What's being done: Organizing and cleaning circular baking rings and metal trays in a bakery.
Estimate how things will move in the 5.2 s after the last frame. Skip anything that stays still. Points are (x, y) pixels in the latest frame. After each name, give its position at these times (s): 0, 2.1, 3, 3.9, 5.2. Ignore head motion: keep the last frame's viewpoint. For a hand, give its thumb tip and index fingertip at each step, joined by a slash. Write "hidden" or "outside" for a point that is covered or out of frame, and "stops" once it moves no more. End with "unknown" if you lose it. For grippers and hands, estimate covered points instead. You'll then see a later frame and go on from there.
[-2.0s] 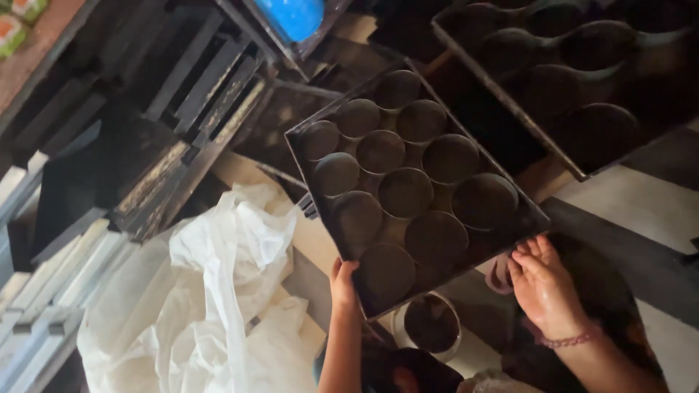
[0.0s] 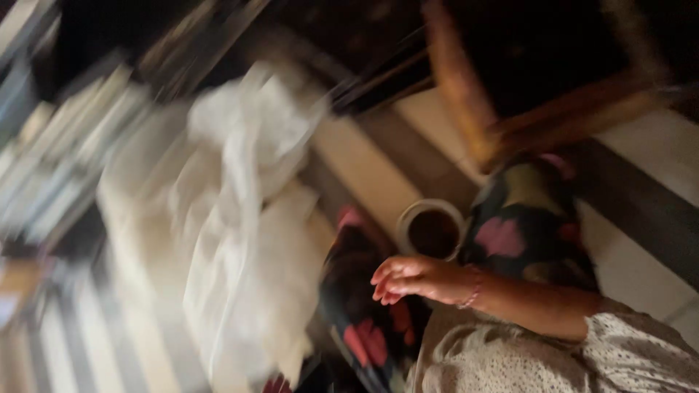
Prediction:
black tray filled with baking rings: hidden (297, 334) outside outside outside
left hand: (301, 363)/(291, 348) (365, 354)/(347, 359) outside outside outside

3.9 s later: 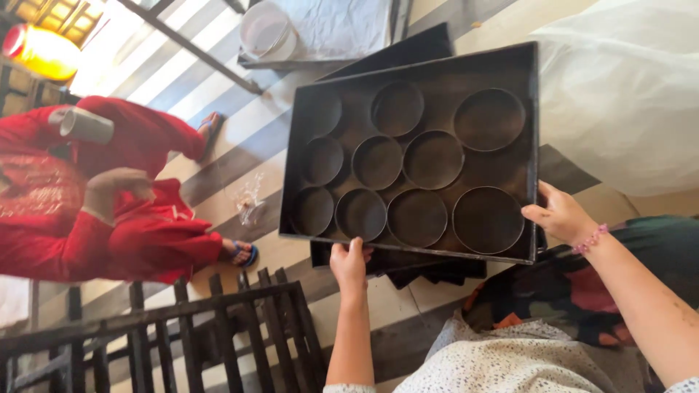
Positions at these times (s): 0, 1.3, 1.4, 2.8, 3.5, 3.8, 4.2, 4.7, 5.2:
black tray filled with baking rings: (413, 155) (430, 117) (430, 117) (430, 117) hidden hidden hidden hidden hidden
left hand: (357, 236)/(356, 241) (377, 98)/(358, 94) (384, 98)/(366, 91) (435, 95)/(419, 71) outside outside outside outside outside
right hand: (524, 206)/(520, 183) (672, 221)/(664, 198) (683, 223)/(674, 197) outside outside outside outside outside outside

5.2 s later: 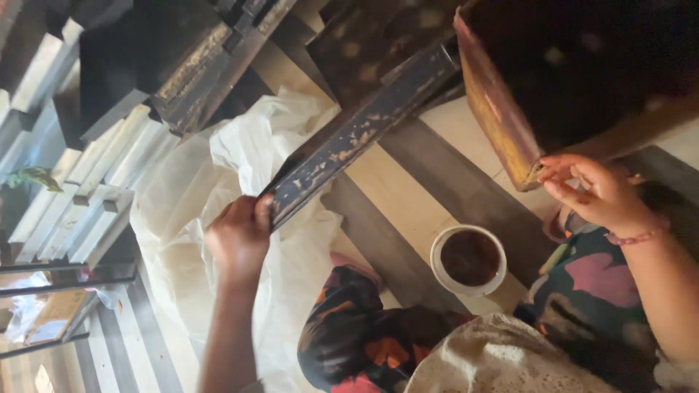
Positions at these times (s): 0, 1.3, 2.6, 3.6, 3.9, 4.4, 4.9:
empty dark baking tray: (360, 133) (434, 172) (425, 162) stops
white plastic tub of oil: (467, 260) (485, 259) (504, 273) (451, 221) (421, 208) (363, 242) (361, 236)
left hand: (270, 198)/(261, 212) (416, 262)/(405, 264) (475, 283)/(467, 275) (432, 249)/(428, 253) (416, 239)/(414, 243) (383, 249)/(389, 250) (393, 208)/(403, 181)
right hand: (551, 189)/(545, 165) (499, 286)/(493, 283) (501, 270)/(500, 259) (456, 223)/(467, 230) (435, 186)/(447, 198) (431, 203)/(443, 199) (405, 234)/(394, 212)

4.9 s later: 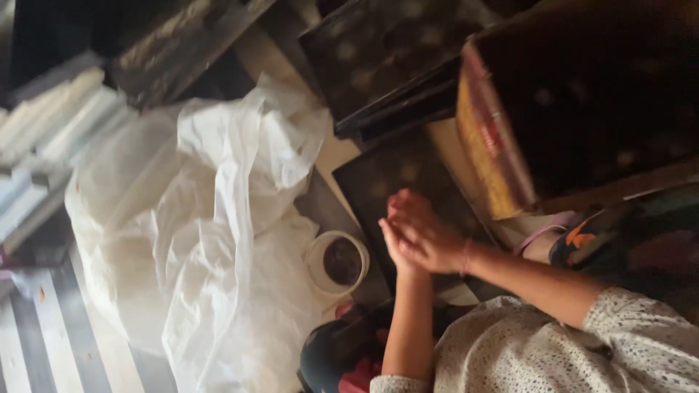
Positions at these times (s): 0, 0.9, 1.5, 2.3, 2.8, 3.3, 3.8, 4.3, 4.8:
bunch of metal baking rings: hidden hidden hidden hidden (510, 155) (552, 146) (458, 241) (472, 236) (461, 226)
left hand: (382, 220)/(394, 195) (375, 215)/(380, 214) (373, 236)/(379, 234) (363, 232)/(369, 232) (365, 231)/(372, 231) (426, 199)/(440, 195) (380, 242)/(442, 220) (386, 236)/(428, 220) (445, 252)/(457, 238)
right hand: (401, 247)/(392, 223) (525, 85)/(538, 89) (493, 142)/(492, 138) (515, 160)/(513, 162) (532, 134)/(525, 138) (559, 146)/(536, 142) (517, 193)/(458, 212) (523, 195)/(469, 216) (491, 244)/(477, 235)

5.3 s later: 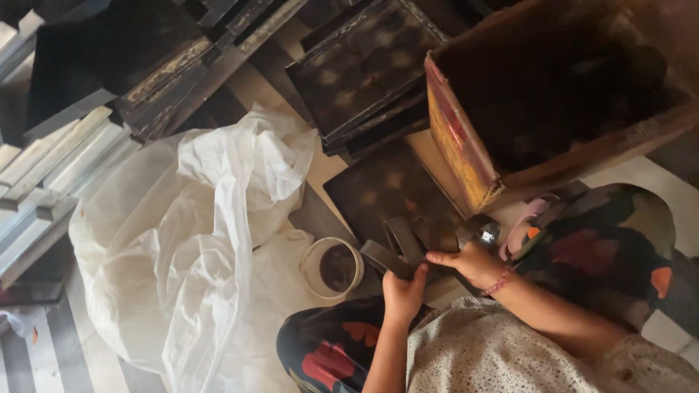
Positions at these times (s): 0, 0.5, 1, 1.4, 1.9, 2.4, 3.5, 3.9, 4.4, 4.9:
bunch of metal baking rings: (426, 245) (443, 242) (433, 240) (425, 246) (426, 234) (426, 225) (423, 248) (425, 242) (452, 231) (423, 227)
left hand: (421, 262)/(421, 259) (414, 255)/(417, 251) (401, 256)/(401, 248) (378, 265)/(410, 248) (374, 256)/(407, 244) (413, 238)/(410, 225) (399, 238)/(408, 237) (399, 237)/(408, 242) (405, 236)/(410, 233) (416, 230)/(420, 230)
right hand: (430, 257)/(427, 237) (440, 267)/(439, 252) (449, 245)/(446, 244) (466, 224)/(437, 234) (460, 222)/(433, 234) (426, 261)/(420, 242) (423, 269)/(427, 259) (422, 267)/(420, 261) (444, 242)/(451, 242) (428, 236)/(424, 228)

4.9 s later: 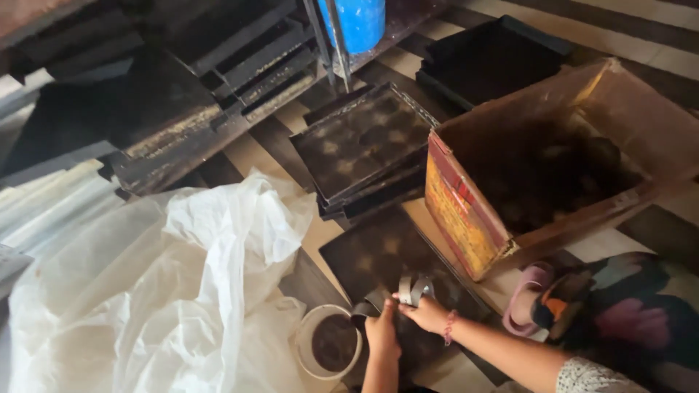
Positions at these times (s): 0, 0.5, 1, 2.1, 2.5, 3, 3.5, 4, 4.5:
bunch of metal baking rings: (395, 299) (392, 307) (413, 294) (400, 286) (398, 295) (430, 306) (421, 298) (411, 294) (409, 297)
left hand: (390, 301)/(393, 302) (382, 295)/(388, 293) (379, 285)/(383, 287) (388, 281)/(394, 284) (386, 285)/(395, 290) (390, 283)/(401, 284) (374, 287)/(387, 296) (385, 295)/(386, 299) (384, 289)/(387, 287)
right hand: (400, 308)/(397, 300) (400, 326)/(394, 309) (420, 322)/(433, 317) (400, 307)/(403, 300) (406, 319)/(406, 308) (423, 339)/(421, 322) (425, 322)/(434, 318) (407, 313)/(409, 302) (407, 327)/(407, 310)

